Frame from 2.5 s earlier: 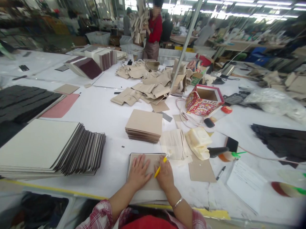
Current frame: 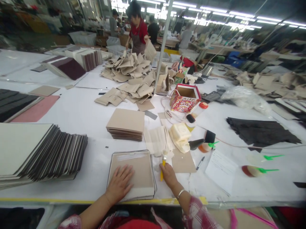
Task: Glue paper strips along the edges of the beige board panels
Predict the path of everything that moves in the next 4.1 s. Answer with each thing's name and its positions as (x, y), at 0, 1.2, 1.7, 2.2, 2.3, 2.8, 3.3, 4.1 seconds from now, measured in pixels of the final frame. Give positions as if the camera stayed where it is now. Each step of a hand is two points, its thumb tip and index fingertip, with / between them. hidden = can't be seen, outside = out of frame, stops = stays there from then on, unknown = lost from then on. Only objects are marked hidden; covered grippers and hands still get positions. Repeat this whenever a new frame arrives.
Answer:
yellow-handled glue brush: (163, 167) (168, 173) (154, 150) (159, 151) (159, 151) (178, 145) (174, 166) (148, 155)
cream paper strip: hidden hidden hidden hidden hidden (164, 143) (156, 166) (124, 153)
left hand: (131, 183)/(135, 172) (126, 178)/(127, 184) unknown
right hand: (163, 168)/(159, 166) (161, 169)/(162, 165) (153, 153)/(151, 152) (156, 152)/(156, 149) (155, 152)/(156, 149) (172, 144)/(172, 142) (165, 162)/(165, 162) (143, 155)/(144, 152)

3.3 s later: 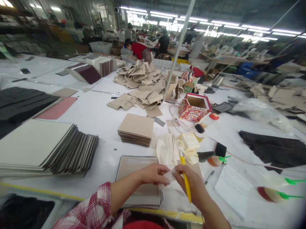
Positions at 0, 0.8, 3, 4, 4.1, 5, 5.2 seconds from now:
yellow-handled glue brush: (185, 177) (156, 163) (142, 173) (162, 136) (165, 131) (162, 114) (153, 133)
cream paper strip: (170, 176) (134, 158) (131, 163) hidden hidden hidden hidden
pale grey dark-edged panel: (33, 142) (33, 142) (47, 146) (142, 176) (143, 169) stops
left hand: (167, 180)/(170, 172) (124, 160)/(121, 165) (47, 170)/(52, 166) (133, 200)/(138, 178) (140, 167)/(142, 151) (143, 136)/(144, 129) (143, 136)/(143, 130)
right hand: (176, 173)/(176, 172) (151, 162)/(152, 159) (133, 172)/(135, 165) unknown

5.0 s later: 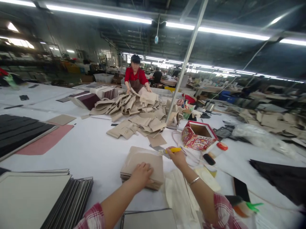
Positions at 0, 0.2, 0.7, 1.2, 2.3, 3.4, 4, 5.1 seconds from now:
yellow-handled glue brush: (172, 151) (166, 180) (134, 156) (164, 166) outside outside outside outside
beige board panel: (143, 163) (143, 163) (143, 163) (143, 163) (154, 202) outside outside outside
left hand: (152, 181)/(153, 171) (153, 183)/(152, 173) (153, 182)/(154, 175) (153, 185)/(151, 177) outside/(140, 224) outside outside outside
right hand: (167, 149)/(167, 151) (164, 180)/(161, 176) (134, 156)/(133, 154) (158, 164)/(154, 159) outside outside outside outside

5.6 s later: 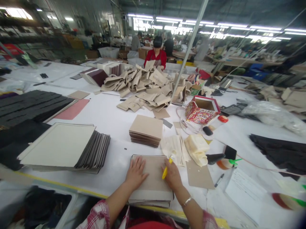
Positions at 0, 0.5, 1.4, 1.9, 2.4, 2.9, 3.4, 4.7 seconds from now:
yellow-handled glue brush: (167, 167) (147, 157) (174, 158) (193, 154) (219, 158) (219, 160) (187, 166) (167, 159)
cream paper strip: hidden hidden hidden (182, 153) (200, 154) (199, 161) (162, 167) (150, 158)
left hand: (147, 173)/(145, 160) (153, 183)/(155, 173) (153, 183)/(158, 174) (183, 163)/(180, 146) (199, 158)/(196, 145) (192, 147)/(188, 139) (149, 168)/(145, 171) (137, 157)/(135, 161)
right hand: (164, 167)/(165, 160) (144, 153)/(145, 156) (173, 161)/(172, 159) (187, 153)/(190, 153) (211, 155)/(214, 155) (213, 158)/(214, 158) (179, 165)/(183, 164) (163, 158)/(164, 157)

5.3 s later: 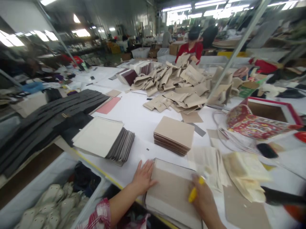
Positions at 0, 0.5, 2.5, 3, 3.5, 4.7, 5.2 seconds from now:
yellow-handled glue brush: (196, 190) hidden outside (219, 160) (169, 122) (203, 133) (189, 121)
pale grey dark-edged panel: (99, 134) (102, 140) (173, 182) stops
left hand: (159, 183)/(157, 166) (102, 158)/(105, 155) outside/(190, 212) (184, 148)/(185, 139) (181, 143)/(185, 140) (177, 145)/(178, 144) (176, 145)/(177, 140)

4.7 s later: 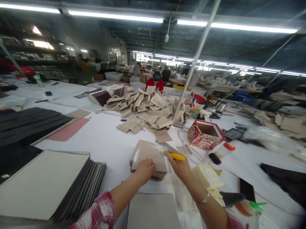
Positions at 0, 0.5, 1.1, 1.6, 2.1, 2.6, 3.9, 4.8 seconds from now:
yellow-handled glue brush: (173, 155) (161, 145) (194, 182) (184, 174) (194, 201) outside (183, 226) (180, 221)
beige board panel: (150, 156) (150, 156) (152, 156) (151, 154) (158, 165) outside (153, 227) (151, 223)
left hand: (153, 170)/(153, 168) (152, 170)/(152, 164) (154, 173)/(152, 164) (154, 169)/(154, 167) (151, 184)/(151, 180) outside outside outside
right hand: (168, 154)/(166, 153) (156, 143)/(154, 142) (191, 178)/(186, 172) (180, 170)/(180, 169) (184, 191)/(187, 190) outside/(192, 228) (177, 221)/(180, 220) (174, 221)/(177, 218)

